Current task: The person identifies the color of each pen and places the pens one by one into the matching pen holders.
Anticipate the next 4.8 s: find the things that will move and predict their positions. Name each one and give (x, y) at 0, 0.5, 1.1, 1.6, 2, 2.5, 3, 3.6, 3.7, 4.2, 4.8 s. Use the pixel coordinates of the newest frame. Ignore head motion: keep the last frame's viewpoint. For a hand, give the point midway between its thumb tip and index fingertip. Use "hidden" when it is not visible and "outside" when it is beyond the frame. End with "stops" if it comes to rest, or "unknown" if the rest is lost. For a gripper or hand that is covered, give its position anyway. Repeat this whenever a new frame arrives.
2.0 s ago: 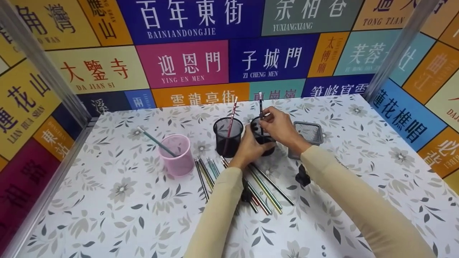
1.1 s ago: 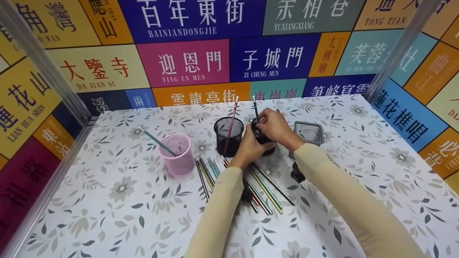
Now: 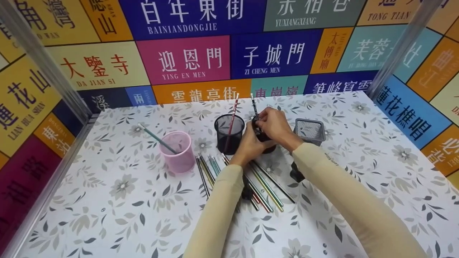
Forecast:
black striped pencil: (273, 182) (273, 182) (273, 182) (273, 182) (273, 182) (273, 182) (272, 179) (275, 178) (275, 178) (282, 179) (302, 174)
right hand: (264, 116) (269, 111) (294, 108) (292, 131) (289, 151) (279, 168) (277, 174) (282, 174) (283, 175) (289, 179) (304, 175)

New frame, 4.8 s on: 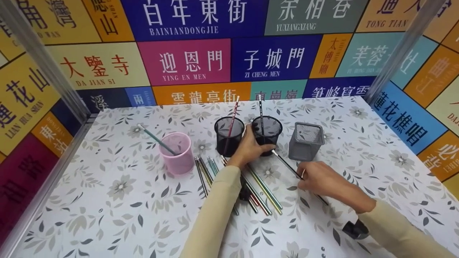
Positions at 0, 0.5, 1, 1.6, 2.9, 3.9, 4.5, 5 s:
black striped pencil: (301, 178) (283, 144) (285, 112) (278, 101) (265, 117) (265, 120) stops
left hand: (268, 130) (269, 130) (268, 130) (269, 130) (270, 131) (269, 131) (268, 131) (261, 138)
right hand: (303, 178) (288, 142) (288, 112) (280, 98) (269, 110) (272, 115) stops

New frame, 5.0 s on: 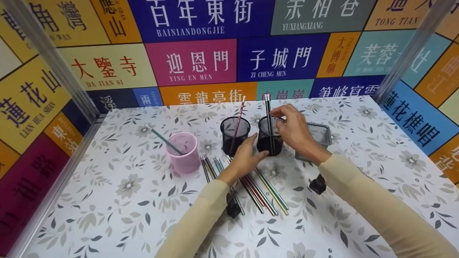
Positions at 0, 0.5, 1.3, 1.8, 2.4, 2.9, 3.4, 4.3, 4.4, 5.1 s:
teal pencil: (271, 186) (271, 186) (271, 186) (271, 186) (269, 183) (269, 183) (272, 183) (248, 170) (242, 167) (201, 141)
left hand: (267, 138) (252, 159) (184, 183) (176, 150) (185, 142) stops
right hand: (279, 114) (279, 125) (273, 155) (267, 163) (267, 167) (268, 169) (268, 169) (246, 159) (240, 156) (206, 127)

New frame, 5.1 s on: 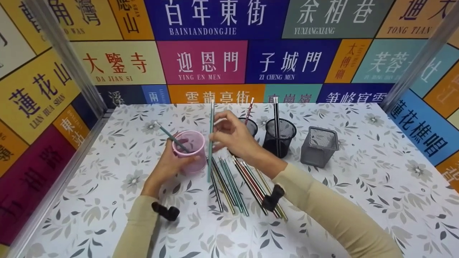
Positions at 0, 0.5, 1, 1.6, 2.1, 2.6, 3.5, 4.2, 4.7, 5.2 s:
teal pencil: (211, 140) (205, 117) (198, 122) (191, 133) (190, 133) (187, 136) (188, 131) stops
left hand: (194, 142) (194, 142) (194, 142) (194, 143) (194, 143) (193, 144) (193, 144) (194, 146) (188, 169) (220, 180)
right hand: (215, 127) (214, 102) (205, 111) (196, 125) (195, 128) (191, 130) (200, 127) (225, 128) (262, 129) (326, 123)

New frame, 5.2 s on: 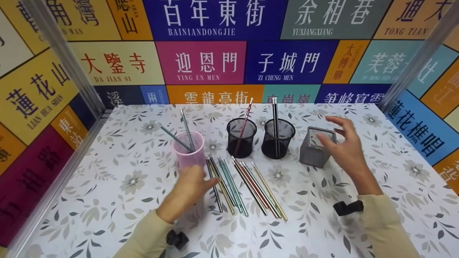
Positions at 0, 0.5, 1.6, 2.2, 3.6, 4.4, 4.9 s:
yellow pencil: (270, 191) (270, 191) (273, 194) (273, 194) (286, 185) (307, 146) (313, 118)
left hand: (219, 181) (255, 164) (265, 164) (269, 171) (294, 173) (313, 138) (317, 109)
right hand: (324, 123) (331, 131) (328, 133) (327, 134) stops

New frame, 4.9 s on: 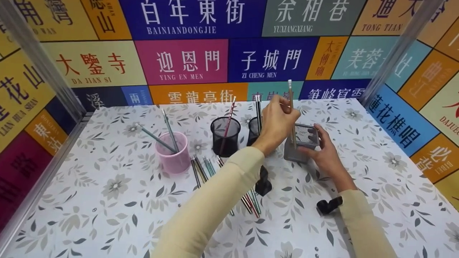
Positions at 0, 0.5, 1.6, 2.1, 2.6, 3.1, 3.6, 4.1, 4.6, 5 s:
yellow pencil: (293, 115) (291, 114) (295, 130) (295, 132) (293, 133) stops
left hand: (297, 105) (294, 104) (300, 126) (299, 131) (296, 132) (280, 137) (251, 151) (209, 164) (173, 172) (165, 155)
right hand: (311, 132) (311, 132) (311, 132) (311, 132) (311, 132) (312, 132) (321, 130) (307, 135) (270, 150) (240, 156)

